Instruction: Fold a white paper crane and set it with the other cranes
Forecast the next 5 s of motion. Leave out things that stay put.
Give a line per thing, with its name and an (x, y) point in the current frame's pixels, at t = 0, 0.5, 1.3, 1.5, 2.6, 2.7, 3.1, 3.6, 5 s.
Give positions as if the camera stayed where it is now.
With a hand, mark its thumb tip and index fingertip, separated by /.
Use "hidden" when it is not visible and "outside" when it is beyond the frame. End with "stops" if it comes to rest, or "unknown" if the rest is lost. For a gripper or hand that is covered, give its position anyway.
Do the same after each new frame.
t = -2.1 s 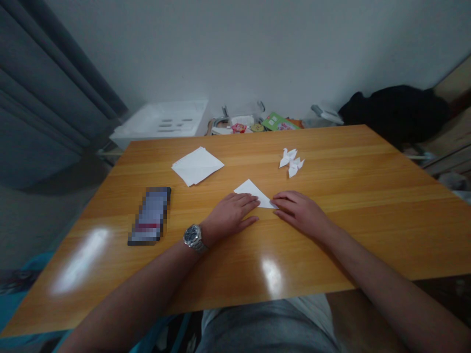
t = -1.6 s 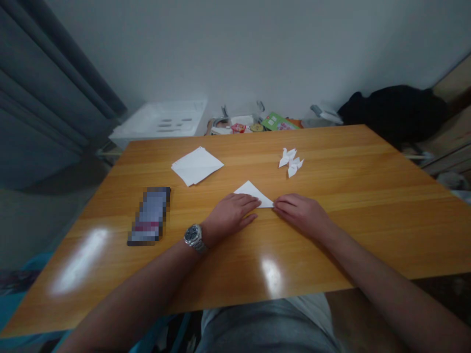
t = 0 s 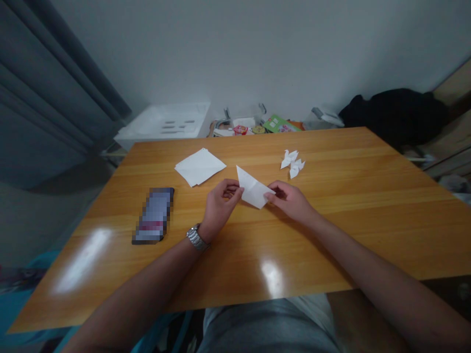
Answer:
folded white origami paper: (254, 190) (260, 195) (261, 199) stops
left hand: (244, 189)/(240, 188) (243, 194)/(242, 191) (255, 213)/(257, 202) (255, 215)/(257, 201) (256, 210)/(255, 203) (255, 211)/(255, 204) (260, 220)/(262, 212) stops
right hand: (265, 195)/(266, 195) (270, 193)/(266, 191) (271, 194)/(266, 192) (271, 195)/(267, 190) (272, 216)/(263, 206) (272, 210)/(266, 206) (275, 198)/(273, 198) (272, 197)/(267, 195) (268, 196)/(269, 195)

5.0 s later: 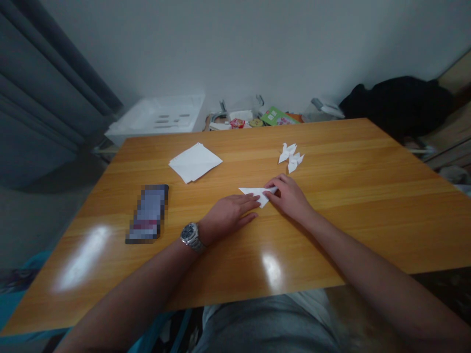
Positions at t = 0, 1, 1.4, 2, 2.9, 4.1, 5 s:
right hand: (265, 192)/(267, 190) (266, 191)/(267, 191) (266, 191)/(267, 191) (266, 191)/(266, 191) (266, 191)/(266, 191) (270, 210)/(262, 199) (270, 212)/(263, 199)

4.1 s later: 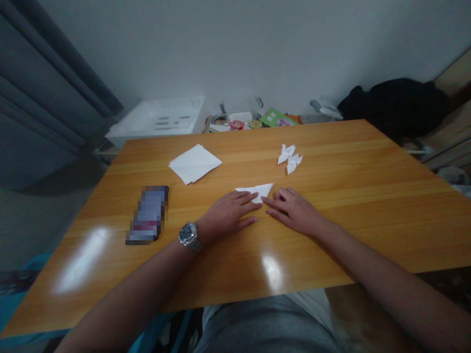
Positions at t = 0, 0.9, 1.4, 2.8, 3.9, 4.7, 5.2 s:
right hand: (269, 211)/(261, 200) (269, 213)/(262, 200) (269, 214)/(261, 199) (275, 204)/(267, 190) (279, 198)/(271, 186) (275, 205)/(266, 191) (273, 211)/(263, 196)

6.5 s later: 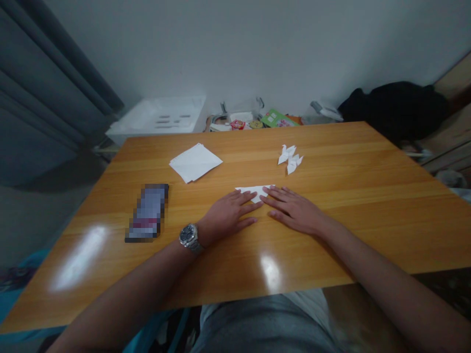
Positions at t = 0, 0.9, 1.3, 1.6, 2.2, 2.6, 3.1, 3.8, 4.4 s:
left hand: (257, 221)/(262, 204) (257, 221)/(261, 202) (253, 211)/(253, 195) (251, 208)/(251, 199) (250, 209)/(250, 198) (250, 207)/(250, 191) (252, 209)/(252, 192) (247, 205)/(254, 194) (245, 204)/(252, 193)
right hand: (271, 214)/(261, 199) (278, 197)/(274, 183) (279, 198)/(274, 185) (279, 197)/(274, 185) (278, 201)/(273, 187) (271, 222)/(261, 205) (270, 218)/(259, 204) (269, 197)/(261, 191) (266, 205)/(257, 195)

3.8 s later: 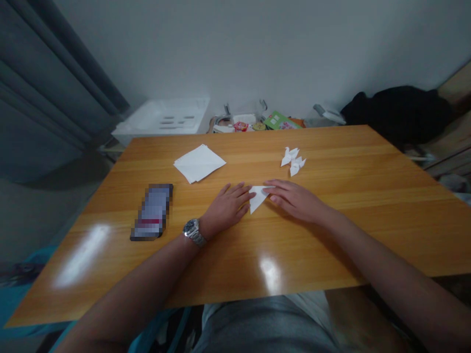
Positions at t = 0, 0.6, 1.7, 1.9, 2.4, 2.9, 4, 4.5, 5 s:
right hand: (272, 198)/(263, 192) (269, 206)/(260, 197) (267, 208)/(259, 199) (267, 208)/(260, 198) (268, 205)/(261, 199) (267, 204)/(261, 201) (268, 198)/(263, 199) (266, 199)/(263, 200) (277, 192)/(271, 181)

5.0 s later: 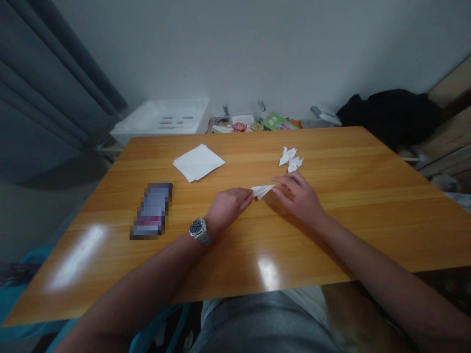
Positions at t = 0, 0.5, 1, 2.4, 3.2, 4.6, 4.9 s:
folded white origami paper: (260, 191) (256, 187) (256, 187) (249, 197) stops
left hand: (253, 198)/(253, 197) (250, 194)/(250, 194) (250, 193)/(250, 193) (245, 191)/(246, 193) (245, 194)/(248, 193) (245, 195)/(253, 185) (248, 189)/(248, 190)
right hand: (276, 190)/(270, 180) (262, 199)/(256, 193) (261, 199)/(254, 194) (264, 201)/(253, 198) (260, 199)/(256, 199) (266, 194)/(259, 191) (265, 197)/(256, 196)

